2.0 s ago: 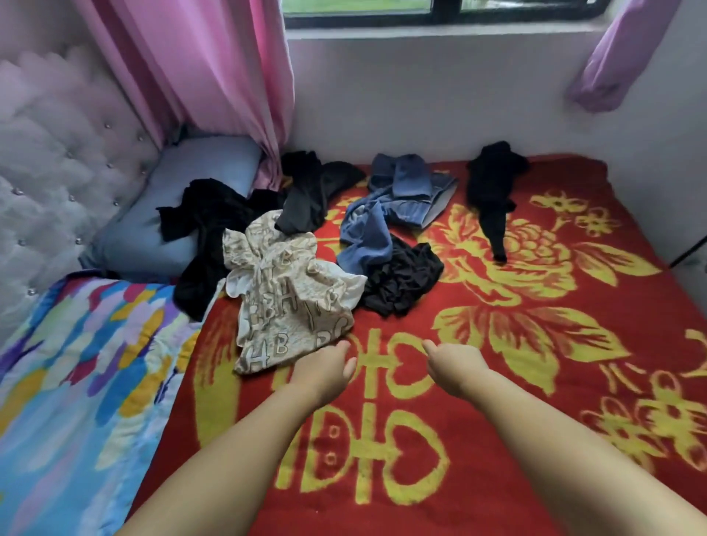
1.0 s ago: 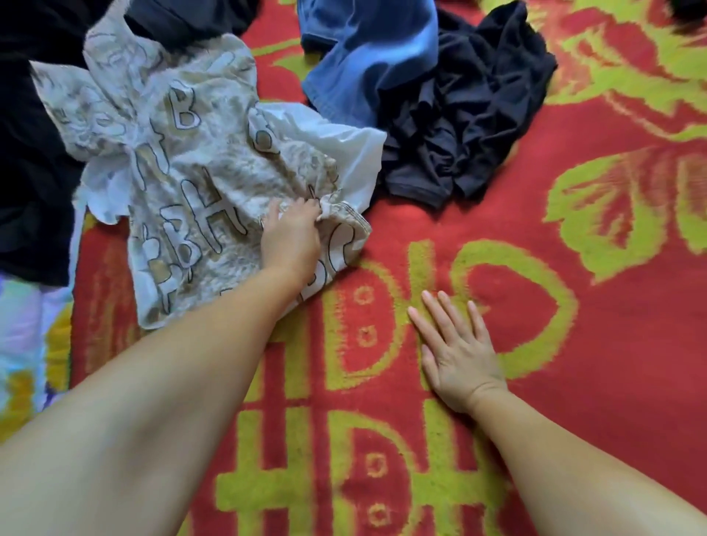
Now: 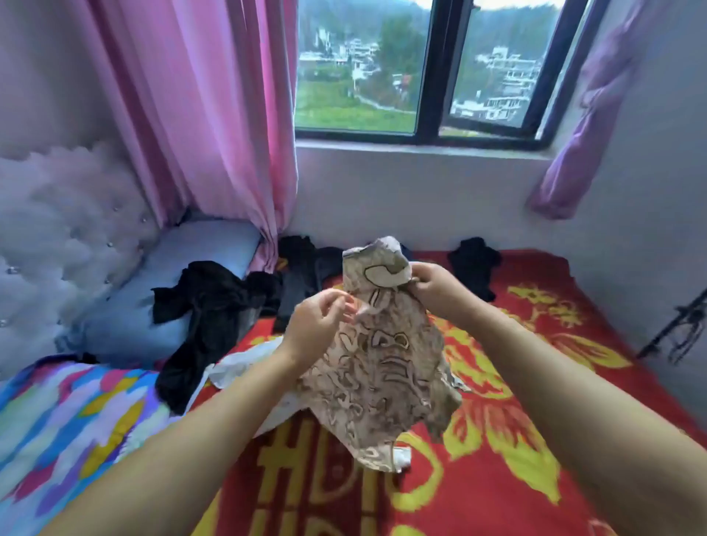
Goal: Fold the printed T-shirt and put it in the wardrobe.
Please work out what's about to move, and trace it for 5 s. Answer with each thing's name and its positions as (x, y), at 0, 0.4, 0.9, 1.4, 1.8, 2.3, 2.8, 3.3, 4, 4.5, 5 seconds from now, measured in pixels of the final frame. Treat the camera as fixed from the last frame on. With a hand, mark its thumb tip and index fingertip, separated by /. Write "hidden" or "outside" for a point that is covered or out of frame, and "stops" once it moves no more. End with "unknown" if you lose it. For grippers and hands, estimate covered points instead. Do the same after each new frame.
beige letter-printed shirt: (381, 359) (465, 310) (514, 344) (389, 363) (364, 408) (418, 367) (402, 384) (434, 392) (374, 393) (360, 364) (330, 350)
left hand: (342, 300)/(354, 307) (436, 378)/(401, 318) (409, 269)/(386, 308) (385, 184)/(401, 185) (398, 184)/(406, 201) (365, 271)/(375, 270) (386, 191)/(407, 206) (369, 243)/(355, 276) (344, 280)/(327, 303) (257, 205)/(263, 221) (276, 170)/(256, 177)
right hand: (404, 284)/(389, 284) (497, 82)/(486, 71) outside/(695, 13) (454, 248)/(449, 214) (407, 241)/(392, 238) (451, 181)/(447, 183) (408, 232)/(413, 254) (458, 222)/(443, 235) (436, 139)/(418, 167) (489, 175)/(467, 194) (451, 138)/(454, 151)

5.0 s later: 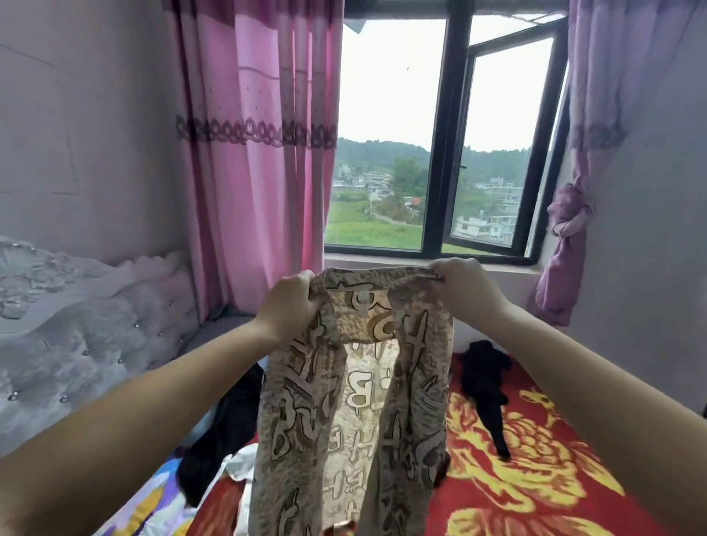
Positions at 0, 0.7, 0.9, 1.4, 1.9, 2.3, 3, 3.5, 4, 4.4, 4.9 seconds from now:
beige letter-printed shirt: (356, 403) (351, 408) (345, 413) (362, 391) (353, 419) (350, 409) (341, 398) (393, 412) (421, 374) (437, 462) outside
left hand: (328, 293)/(317, 296) (333, 272)/(323, 268) (341, 271)/(335, 280) (346, 276)/(346, 241) (351, 305)/(359, 305) (326, 283)/(344, 281) (303, 268)/(321, 269) (293, 311)/(306, 304) (355, 277)/(355, 274) (375, 492)/(380, 482) outside
right hand: (425, 280)/(428, 285) (398, 264)/(408, 265) (380, 272)/(387, 280) (367, 282)/(351, 264) (387, 358)/(371, 328) (415, 394)/(429, 404) (387, 393)/(396, 407) (453, 371)/(448, 369) (522, 344)/(521, 346) (540, 473)/(518, 459) outside

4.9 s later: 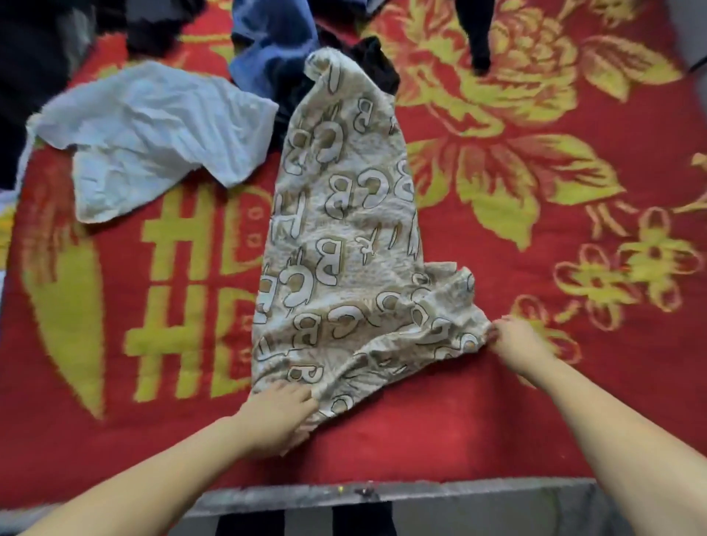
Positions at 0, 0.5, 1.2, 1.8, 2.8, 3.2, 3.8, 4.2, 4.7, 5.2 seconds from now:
beige letter-printed shirt: (342, 260) (351, 254) (359, 273) (353, 248) (346, 263) (342, 250) (342, 260) (348, 268) (344, 275) (347, 263)
left hand: (307, 429)/(313, 403) (414, 391)/(437, 374) (382, 244)/(395, 240) (405, 366)/(396, 312) (267, 394)/(311, 381) (298, 381)/(307, 388) (289, 310)/(280, 277) (326, 375)/(329, 322) (282, 381)/(317, 377) (314, 254)/(311, 225)
right hand: (496, 340)/(488, 330) (475, 286)/(477, 295) (487, 317)/(481, 312) (458, 296)/(454, 310) (402, 431)/(354, 392) (371, 388)/(354, 395) (361, 333)/(357, 302) (344, 391)/(346, 346) (386, 379)/(347, 365) (389, 270)/(389, 245)

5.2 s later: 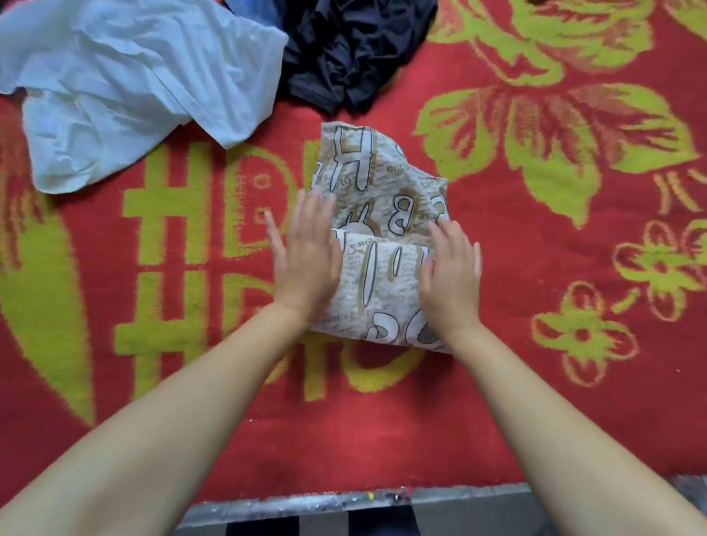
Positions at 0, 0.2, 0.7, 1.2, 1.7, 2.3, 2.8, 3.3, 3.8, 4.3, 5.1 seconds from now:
beige letter-printed shirt: (376, 249) (375, 243) (375, 243) (372, 287) (384, 252) (381, 254) (395, 217) hidden hidden hidden hidden
left hand: (336, 238)/(331, 201) (354, 287)/(346, 249) (327, 350)/(347, 294) (308, 318)/(326, 314) (371, 251)/(365, 213) (351, 315)/(367, 258) (332, 229)/(372, 180) outside unknown
right hand: (427, 258)/(426, 226) (380, 298)/(386, 265) (392, 363)/(380, 308) (436, 315)/(432, 321) (381, 248)/(386, 213) (396, 329)/(388, 271) (437, 233)/(398, 183) (191, 277)/outside unknown

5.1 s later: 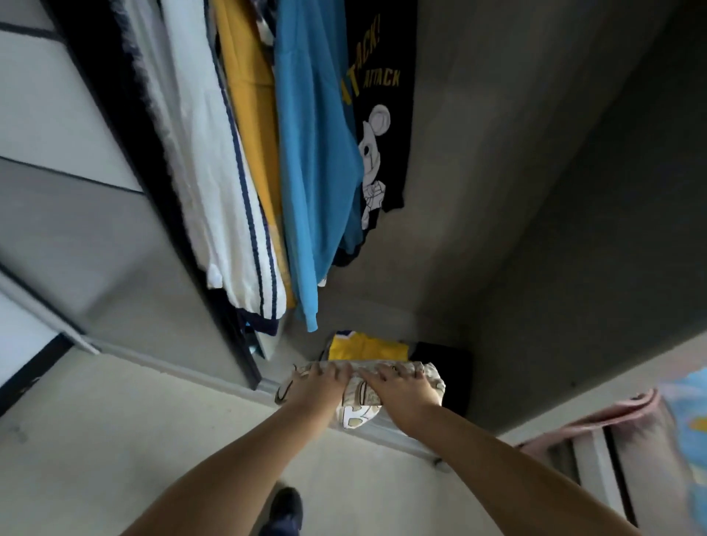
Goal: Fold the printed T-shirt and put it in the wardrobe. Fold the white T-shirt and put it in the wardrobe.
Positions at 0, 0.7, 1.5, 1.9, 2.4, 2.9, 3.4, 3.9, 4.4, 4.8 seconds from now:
beige letter-printed shirt: (360, 387) (379, 332) (373, 353) (374, 350) (379, 325) (379, 325) hidden hidden hidden hidden
left hand: (325, 397)/(340, 360) (369, 330)/(381, 320) (364, 376)/(369, 345) (367, 364)/(370, 346) (400, 307)/(391, 311) (475, 263)/(453, 270) outside unknown
right hand: (395, 397)/(362, 360) (397, 343)/(387, 324) (379, 369)/(375, 353) (383, 368)/(378, 352) (412, 319)/(416, 325) (482, 281)/(482, 290) outside unknown

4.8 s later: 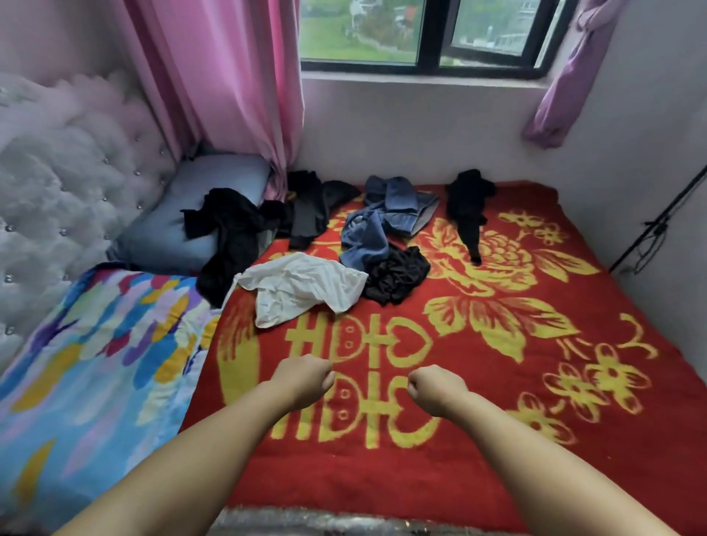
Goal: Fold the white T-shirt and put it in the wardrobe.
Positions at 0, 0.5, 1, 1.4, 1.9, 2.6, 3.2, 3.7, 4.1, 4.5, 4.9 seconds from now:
white T-shirt: (300, 285) (300, 285) (300, 285) (305, 295) (324, 317) (365, 233) (370, 215) (346, 218) (335, 212) (362, 208) (369, 217)
left hand: (333, 368)/(318, 379) (337, 343)/(336, 341) (286, 321)/(291, 303) (297, 331)/(302, 323) (322, 301)/(325, 307) (326, 120)/(329, 101) (355, 46)/(356, 43) (319, 23)/(331, 32) (289, 46)/(263, 62) (279, 81)/(269, 86) (337, 74)/(343, 86)
right hand: (412, 378)/(421, 395) (394, 358)/(394, 363) (368, 368)/(371, 353) (368, 368)/(371, 356) (328, 333)/(328, 315) (355, 91)/(353, 109) (387, 43)/(379, 42) (405, 118)/(395, 127) (421, 57)/(429, 79) (443, 68)/(438, 84) (398, 49)/(402, 81)

